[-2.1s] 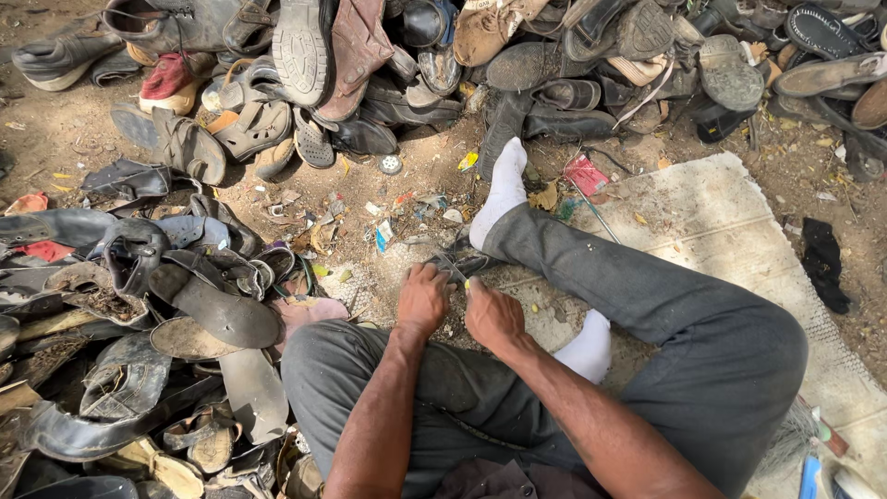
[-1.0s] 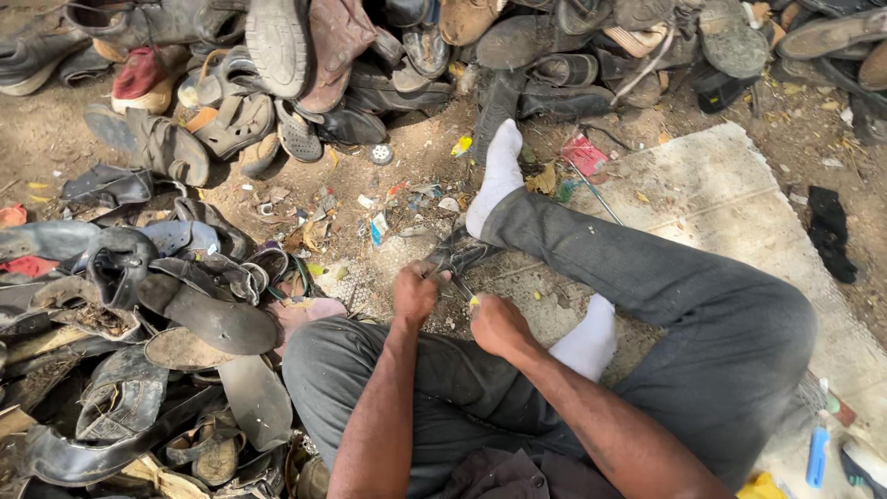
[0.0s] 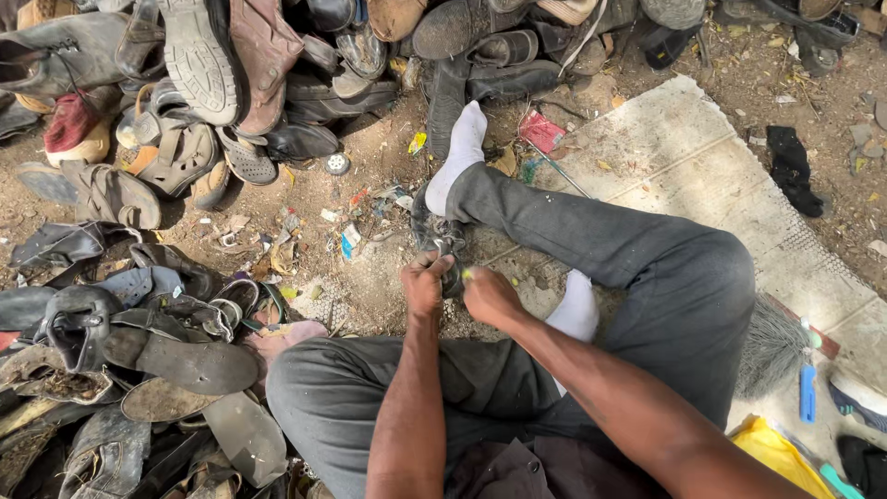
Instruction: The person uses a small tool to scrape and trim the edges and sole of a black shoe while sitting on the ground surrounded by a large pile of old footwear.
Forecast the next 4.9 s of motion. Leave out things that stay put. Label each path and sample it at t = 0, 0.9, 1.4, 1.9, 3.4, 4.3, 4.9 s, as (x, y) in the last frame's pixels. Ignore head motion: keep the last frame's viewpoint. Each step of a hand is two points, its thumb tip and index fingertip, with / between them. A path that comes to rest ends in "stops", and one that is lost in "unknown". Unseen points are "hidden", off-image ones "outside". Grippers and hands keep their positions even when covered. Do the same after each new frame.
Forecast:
yellow-handled knife: (467, 274) (483, 293) (489, 324) (479, 315) (466, 272) (460, 273) (461, 265)
dusty black shoe (upper): (437, 238) (449, 241) (454, 243) (459, 241) (392, 278) (412, 268) (427, 262)
left hand: (449, 258)/(448, 256) (457, 254)/(455, 252) (448, 254)/(450, 246) (441, 239)/(452, 236) (447, 239)/(442, 236) (436, 214)/(431, 215) (433, 243)/(428, 245)
right hand: (471, 288)/(471, 296) (486, 313)/(490, 306) (492, 337)/(494, 320) (470, 327)/(466, 327) (462, 283)/(467, 283) (470, 289)/(465, 278) (462, 275)/(465, 271)

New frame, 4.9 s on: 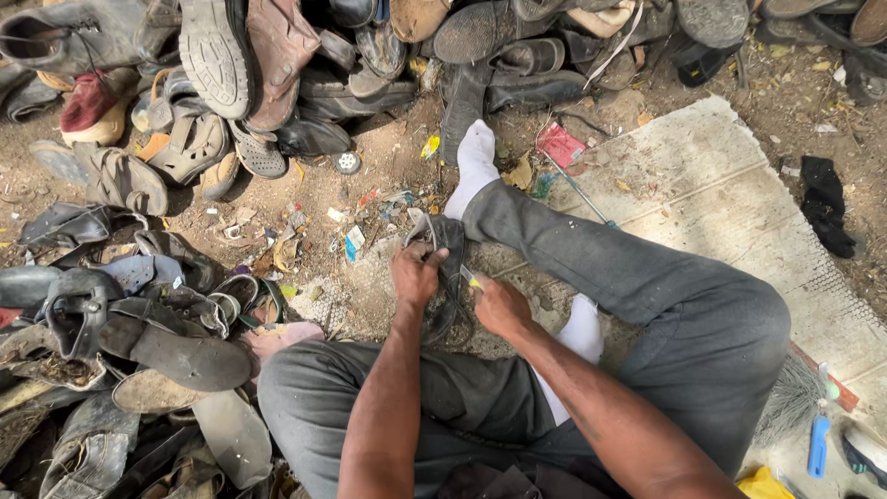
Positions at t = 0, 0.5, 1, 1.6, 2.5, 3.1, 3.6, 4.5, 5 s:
yellow-handled knife: (473, 281) (474, 300) (485, 339) (488, 316) (484, 352) (483, 360) (451, 360) (451, 274) (445, 279)
dusty black shoe (upper): (438, 274) (438, 275) (443, 270) (442, 279) (454, 283) (441, 279) (424, 301) (415, 298) (417, 299)
left hand: (446, 255)/(441, 257) (442, 251)/(434, 257) (479, 299)/(429, 248) (465, 265)/(421, 248) (427, 252)/(430, 263) (400, 271)/(415, 270) (420, 269)/(399, 251) (429, 266)/(419, 268) (424, 271)/(420, 271)
right hand: (474, 292)/(476, 288) (475, 311)/(479, 313) (484, 346)/(481, 348) (484, 327)/(487, 327) (479, 361)/(486, 363) (486, 383)/(494, 358) (475, 385)/(463, 352) (470, 290)/(450, 263) (459, 288)/(451, 278)

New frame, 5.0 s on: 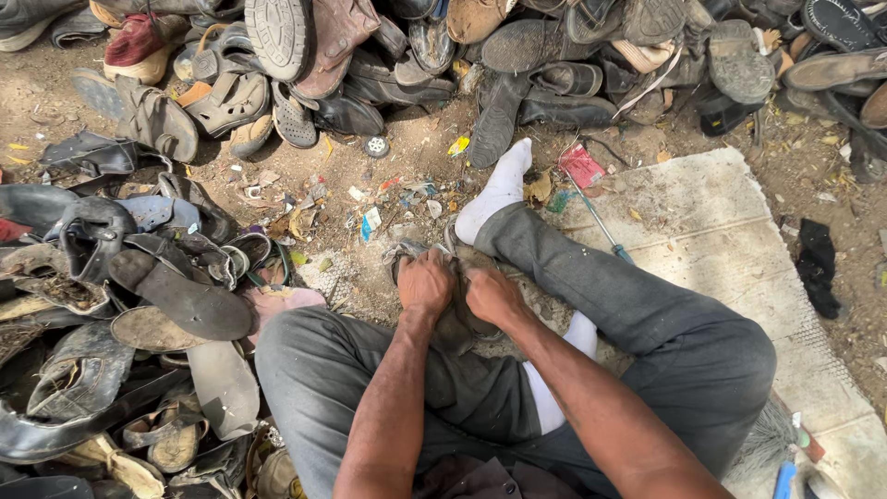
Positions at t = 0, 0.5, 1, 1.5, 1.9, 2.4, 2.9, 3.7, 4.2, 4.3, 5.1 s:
yellow-handled knife: (463, 274) (486, 315) (512, 321) (528, 318) (519, 307) (514, 291) (492, 305) (516, 322) outside (793, 22) (533, 61)
dusty black shoe (upper): (432, 288) (422, 288) (366, 291) (415, 284) (436, 292) (435, 313) hidden hidden hidden hidden hidden
worn brown shoe sole: (475, 284) (475, 284) (475, 284) (475, 284) (488, 280) (484, 305) (484, 305) (475, 313) hidden hidden hidden
black leather shoe with strap: (593, 19) (593, 19) (593, 19) (593, 19) (593, 19) (593, 19) (593, 19) (593, 19) (593, 19) (593, 19) outside
left hand: (445, 263)/(440, 262) (441, 270)/(434, 266) (350, 253)/(353, 266) (463, 283)/(443, 256) (534, 320)/(498, 257) (438, 293)/(430, 263) (325, 273)/(303, 271) (470, 329)/(476, 346) (410, 261)/(417, 264) (428, 266)/(426, 274) (434, 257)/(431, 265)
right hand: (476, 285)/(468, 275) (500, 329)/(498, 332) (526, 351)/(513, 332) (538, 330)/(533, 312) (525, 318)/(514, 316) (521, 309)/(514, 287) (495, 326)/(499, 317) (500, 324)/(501, 334) outside (768, 26)/(777, 24) (557, 59)/(561, 13)

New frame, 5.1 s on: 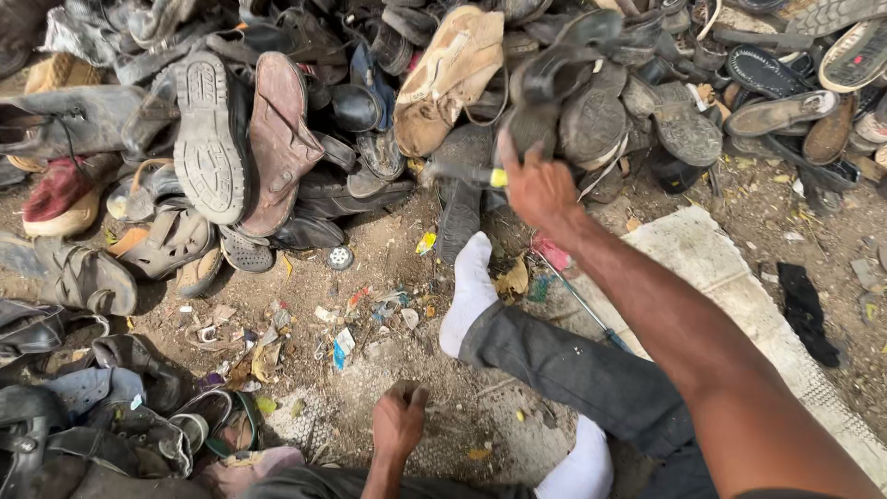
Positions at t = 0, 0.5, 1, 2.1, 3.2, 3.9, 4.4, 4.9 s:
yellow-handled knife: (485, 176) (489, 364) (508, 428) (485, 421) (466, 427) outside (490, 486) (515, 497)
black leather shoe with strap: (552, 80) (423, 403) (441, 446) (439, 418) (448, 414) (459, 442) (476, 429) (480, 421)
left hand: (421, 390)/(419, 395) (384, 410)/(355, 401) (439, 451)/(403, 415) (453, 427)/(444, 423) (454, 419)/(444, 415) (446, 418)/(437, 415) (475, 430)/(455, 432) (503, 413)/(479, 439)
right hand: (509, 171)/(505, 130) (469, 377)/(483, 352) (516, 445)/(517, 442) (511, 445)/(498, 413) (467, 438)/(466, 447) outside (490, 497)/outside outside

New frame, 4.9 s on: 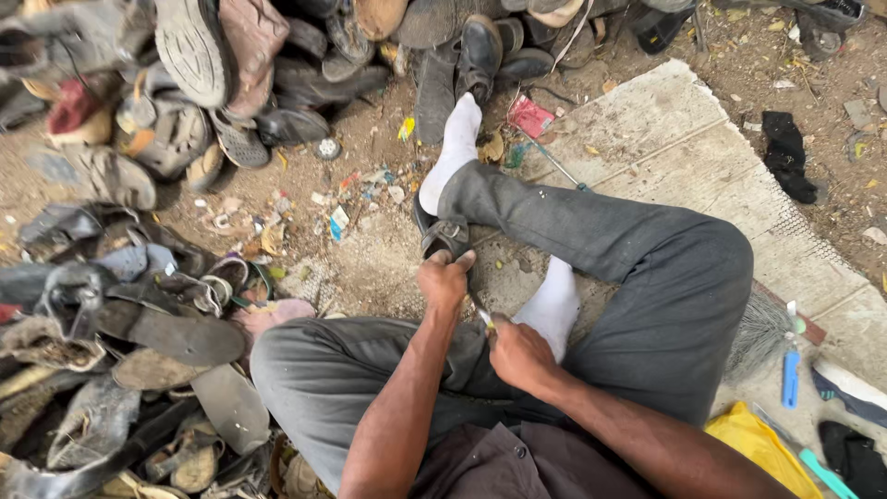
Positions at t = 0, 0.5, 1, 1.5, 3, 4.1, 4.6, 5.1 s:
yellow-handled knife: (485, 316) (488, 310) (486, 277) (484, 244) (499, 264) (500, 271) (496, 259) (490, 274)
black leather shoe with strap: (445, 241) (461, 239) (466, 234) (445, 258) (454, 249) (455, 241) (402, 260) (405, 254)
left hand: (475, 255)/(456, 276) (474, 234)/(470, 235) (477, 219)/(465, 218) (420, 276)/(421, 265) (453, 244)/(455, 224) (455, 281)/(453, 276) (450, 235)/(438, 240) (448, 228)/(440, 232)
right hand: (494, 339)/(489, 331) (485, 326)/(493, 319) (466, 313)/(479, 298) (472, 266)/(492, 255) (509, 267)/(498, 259) (499, 285)/(495, 265) (499, 277)/(495, 258) (491, 285)/(489, 263)

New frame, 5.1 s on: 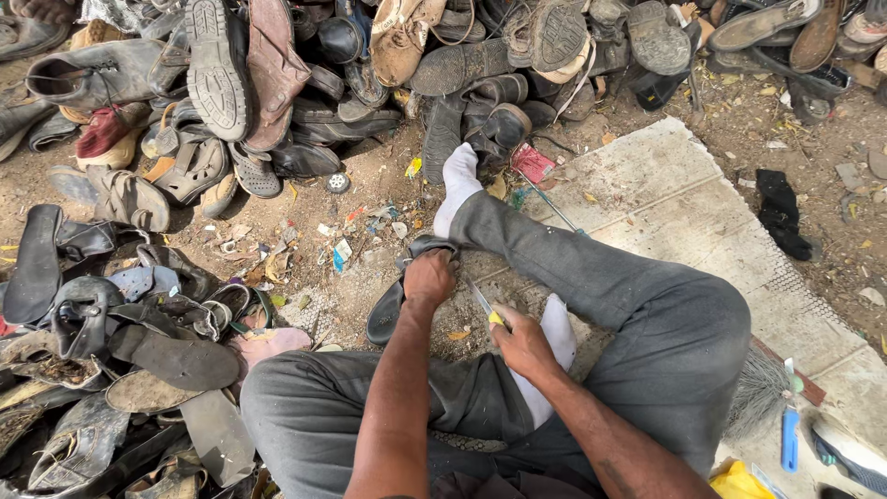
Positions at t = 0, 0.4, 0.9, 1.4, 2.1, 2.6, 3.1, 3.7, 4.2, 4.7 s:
yellow-handled knife: (491, 313) (472, 293) (464, 312) (463, 313) (453, 313) (454, 315) (464, 311) (456, 292) (448, 333) (463, 310)
left hand: (452, 264)/(445, 267) (445, 258)/(436, 259) (441, 254)/(431, 260) (435, 250)/(426, 264) (425, 249)/(416, 268) (420, 247)/(419, 265) (442, 265)/(429, 273) (438, 270)/(431, 274) (421, 261)/(419, 274) (445, 307)/(426, 289)
right hand: (491, 324)/(491, 302) (475, 299)/(471, 286) (466, 318)/(464, 298) (463, 316)/(460, 297) (455, 321)/(455, 297) (456, 322)/(454, 309) (465, 314)/(461, 296) (455, 294)/(453, 281) (458, 344)/(447, 323) (466, 318)/(460, 295)

